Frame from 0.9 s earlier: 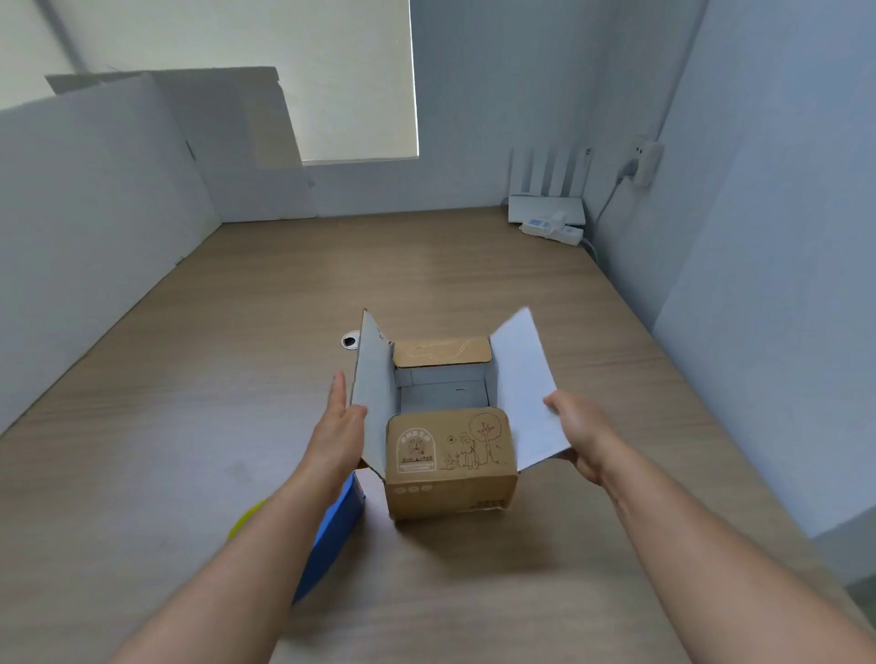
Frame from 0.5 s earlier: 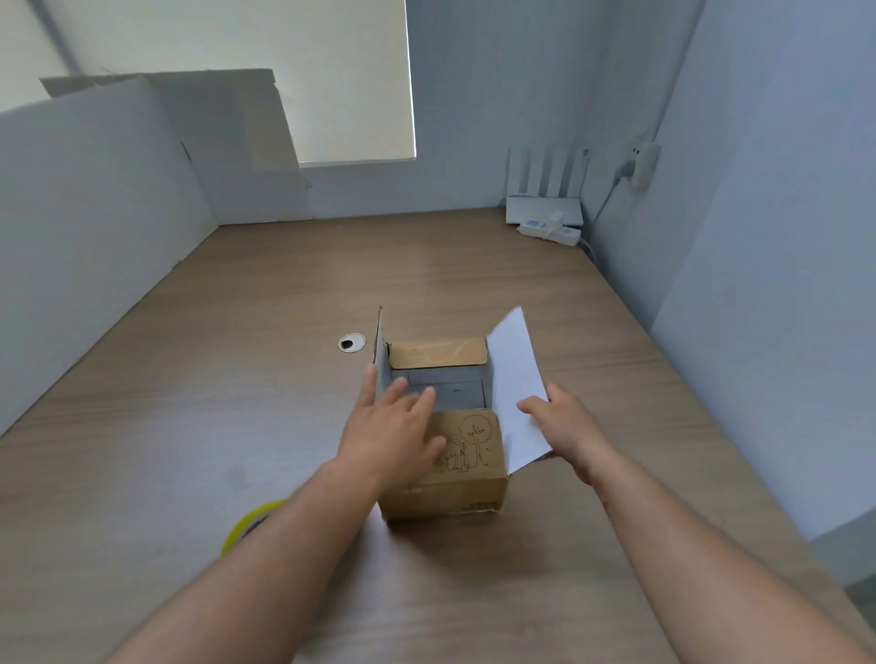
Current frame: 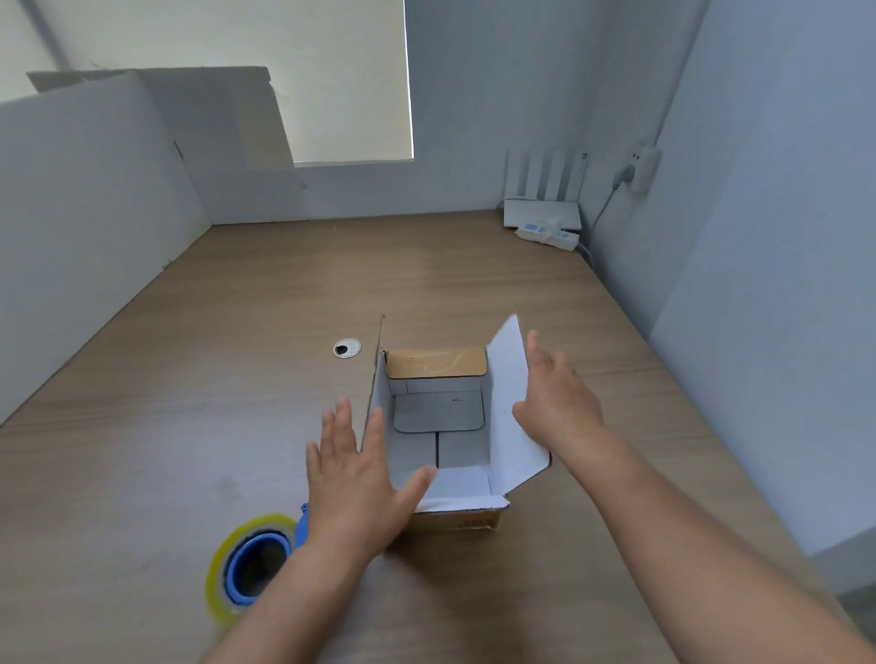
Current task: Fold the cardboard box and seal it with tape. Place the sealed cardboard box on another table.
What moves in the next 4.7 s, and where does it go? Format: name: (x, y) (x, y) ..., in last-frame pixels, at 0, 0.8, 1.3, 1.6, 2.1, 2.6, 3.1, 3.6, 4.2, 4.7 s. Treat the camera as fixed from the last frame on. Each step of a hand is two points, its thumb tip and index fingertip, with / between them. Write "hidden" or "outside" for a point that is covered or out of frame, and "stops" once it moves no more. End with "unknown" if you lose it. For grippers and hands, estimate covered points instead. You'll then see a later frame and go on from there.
brown cardboard box with white interior: (441, 431) (447, 428) (440, 438) (437, 441) (357, 400) outside hidden hidden hidden hidden
left hand: (427, 457)/(372, 395) (397, 438)/(367, 387) (374, 428)/(360, 415) (350, 412)/(348, 446) (243, 438)/(247, 495) unknown
right hand: (526, 399)/(533, 331) (480, 313)/(499, 333) (489, 408)/(515, 409) (517, 414)/(529, 435) (461, 358)/(478, 386) outside unknown

